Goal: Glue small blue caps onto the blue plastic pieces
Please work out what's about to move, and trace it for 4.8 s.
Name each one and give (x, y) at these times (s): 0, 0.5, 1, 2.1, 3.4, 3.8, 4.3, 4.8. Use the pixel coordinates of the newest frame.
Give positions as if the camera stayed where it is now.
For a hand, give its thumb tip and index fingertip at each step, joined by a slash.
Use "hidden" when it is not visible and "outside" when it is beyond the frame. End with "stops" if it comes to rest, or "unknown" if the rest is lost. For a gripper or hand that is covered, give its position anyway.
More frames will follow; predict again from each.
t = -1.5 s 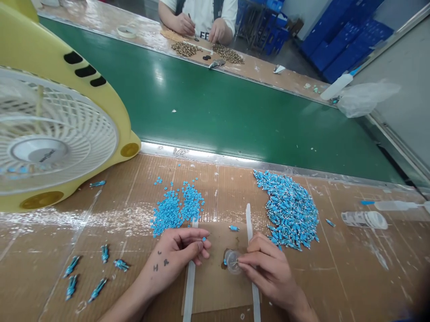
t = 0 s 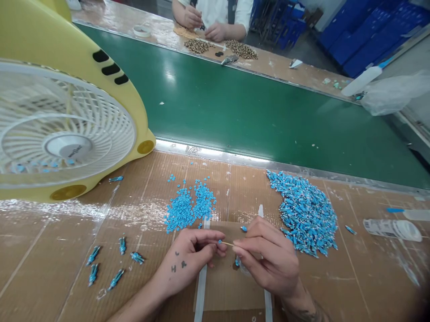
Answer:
thin wooden glue stick: (230, 244) (229, 245) (230, 246) (232, 249) (233, 250) (258, 262) (252, 261) hidden
blue plastic piece: (245, 229) (245, 229) (245, 229) (245, 229) (245, 229) (245, 229) (246, 230) (237, 244)
left hand: (221, 245)/(227, 240) (224, 245)/(226, 242) (222, 244)/(226, 241) (220, 246)/(224, 244) (225, 251)/(224, 249) (220, 249)/(222, 250) (219, 246)/(221, 248) (217, 244)/(221, 244)
right hand: (239, 248)/(235, 249) (238, 250)/(236, 250) (240, 250)/(237, 250) (245, 254)/(242, 253) (246, 254)/(244, 253) (273, 266)/(270, 265) (252, 236)/(247, 232) (246, 250)/(236, 244)

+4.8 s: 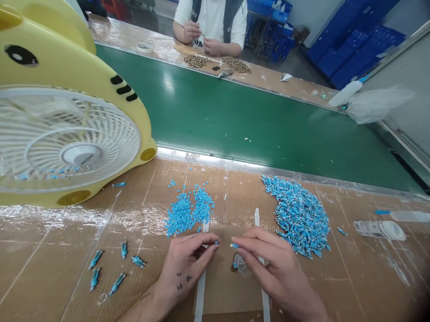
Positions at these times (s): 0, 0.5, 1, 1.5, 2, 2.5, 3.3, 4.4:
small blue cap: (217, 242) (219, 247) (218, 241) (216, 242) (213, 248) (216, 244) (206, 253) hidden
blue plastic piece: (234, 245) (222, 248) (221, 242) (219, 243) (216, 248) (220, 245) (213, 252) hidden
left hand: (216, 246)/(220, 246) (216, 251)/(222, 249) (213, 249)/(221, 241) (208, 253)/(219, 241) (206, 258)/(213, 260) (205, 255)/(214, 242) (206, 258)/(210, 248) (189, 231)/(191, 234)
right hand: (243, 250)/(234, 245) (228, 253)/(225, 259) (227, 249)/(222, 254) (225, 248)/(223, 259) (225, 252)/(225, 266) (228, 252)/(222, 258) (245, 265)/(241, 256) (262, 264)/(257, 254)

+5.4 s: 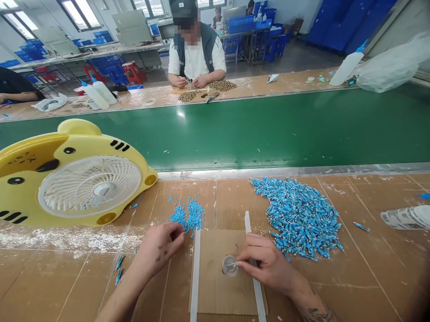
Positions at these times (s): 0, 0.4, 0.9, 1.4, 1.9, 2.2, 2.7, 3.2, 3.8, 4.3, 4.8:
thin wooden glue stick: (233, 264) (229, 264) (227, 255) (215, 256) (226, 260) (230, 264) stops
small blue cap: hidden (207, 247) (206, 253) (209, 255) (210, 253) (209, 251) (208, 245) (211, 243) (210, 240) (215, 243) (217, 245)
blue plastic piece: hidden hidden hidden hidden hidden hidden hidden (244, 228) (221, 245) stops
left hand: (182, 235)/(181, 243) (204, 247)/(204, 248) (203, 254)/(205, 254) (207, 253)/(209, 256) (208, 253)/(209, 255) (207, 249)/(208, 254) (205, 244)/(207, 247) (209, 242)/(210, 246) (208, 239)/(209, 244) (212, 243)/(214, 248) (215, 243)/(215, 250)
right hand: (237, 264)/(239, 265) (233, 262)/(234, 267) (237, 256)/(235, 259) (224, 260)/(223, 263) (233, 261)/(233, 267) (245, 246)/(250, 248) (273, 225)/(270, 227) (247, 227)/(248, 226) (225, 248)/(224, 247) (223, 247)/(219, 246) (222, 248)/(220, 248)

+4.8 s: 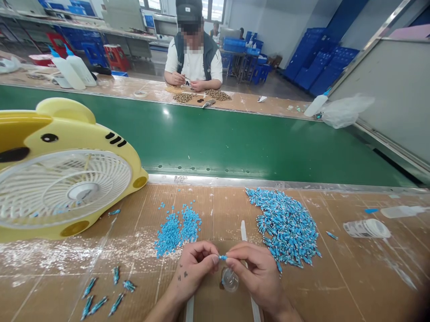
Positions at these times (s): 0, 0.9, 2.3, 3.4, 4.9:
thin wooden glue stick: (230, 278) (230, 278) (230, 278) (234, 276) (235, 269)
left hand: (218, 256)/(217, 264) (215, 256)/(215, 257) (139, 283)/(143, 276) (161, 262)/(159, 270) (213, 264)/(211, 269)
right hand: (228, 261)/(226, 261) (230, 262)/(227, 264) (239, 271)/(234, 263) (239, 275)/(240, 281) (247, 271)/(246, 275)

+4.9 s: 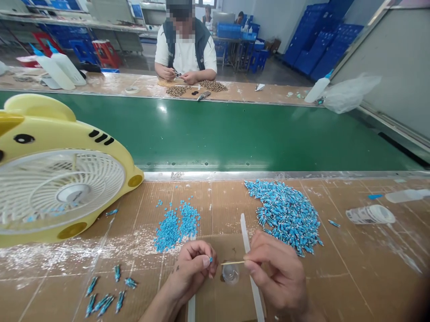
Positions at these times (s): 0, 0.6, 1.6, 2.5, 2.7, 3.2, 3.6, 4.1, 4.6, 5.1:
small blue cap: (210, 259) (209, 258) (208, 256) (206, 273) (206, 274) (209, 270) (214, 261) (215, 263) (213, 260) hidden
blue plastic piece: hidden hidden (226, 261) (211, 274) (212, 273) (213, 271) (217, 263) (218, 263) (216, 261) (170, 292)
left hand: (210, 259)/(209, 264) (209, 256)/(206, 261) (207, 257)/(206, 260) (204, 276)/(204, 274) (205, 274)/(206, 275) (208, 272)/(209, 273) (213, 262)/(212, 267) (214, 262)/(212, 271) (214, 265)/(216, 254) (168, 302)/(172, 297)
right hand: (245, 265)/(244, 269) (267, 221)/(266, 226) (237, 267)/(227, 263) (221, 283)/(214, 285) (222, 280)/(213, 281) (226, 278)/(214, 283) (228, 271)/(221, 277) (229, 271)/(219, 275) (228, 267)/(219, 268) (243, 254)/(238, 251)

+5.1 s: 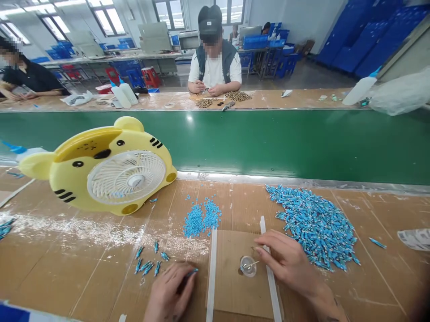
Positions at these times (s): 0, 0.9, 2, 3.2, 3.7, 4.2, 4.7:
small blue cap: hidden hidden hidden (238, 254) (235, 250) (234, 247) (233, 246)
left hand: (193, 277)/(197, 274) (184, 247)/(187, 247) (201, 240)/(198, 248) (238, 253)/(237, 255) (234, 249)/(232, 254) (234, 247)/(232, 251) (233, 247)/(231, 250)
right hand: (261, 249)/(256, 246) (258, 263)/(254, 256) (256, 266)/(258, 269) (268, 260)/(266, 262) (279, 231)/(276, 231) (279, 222)/(277, 226) (245, 245)/(243, 244)

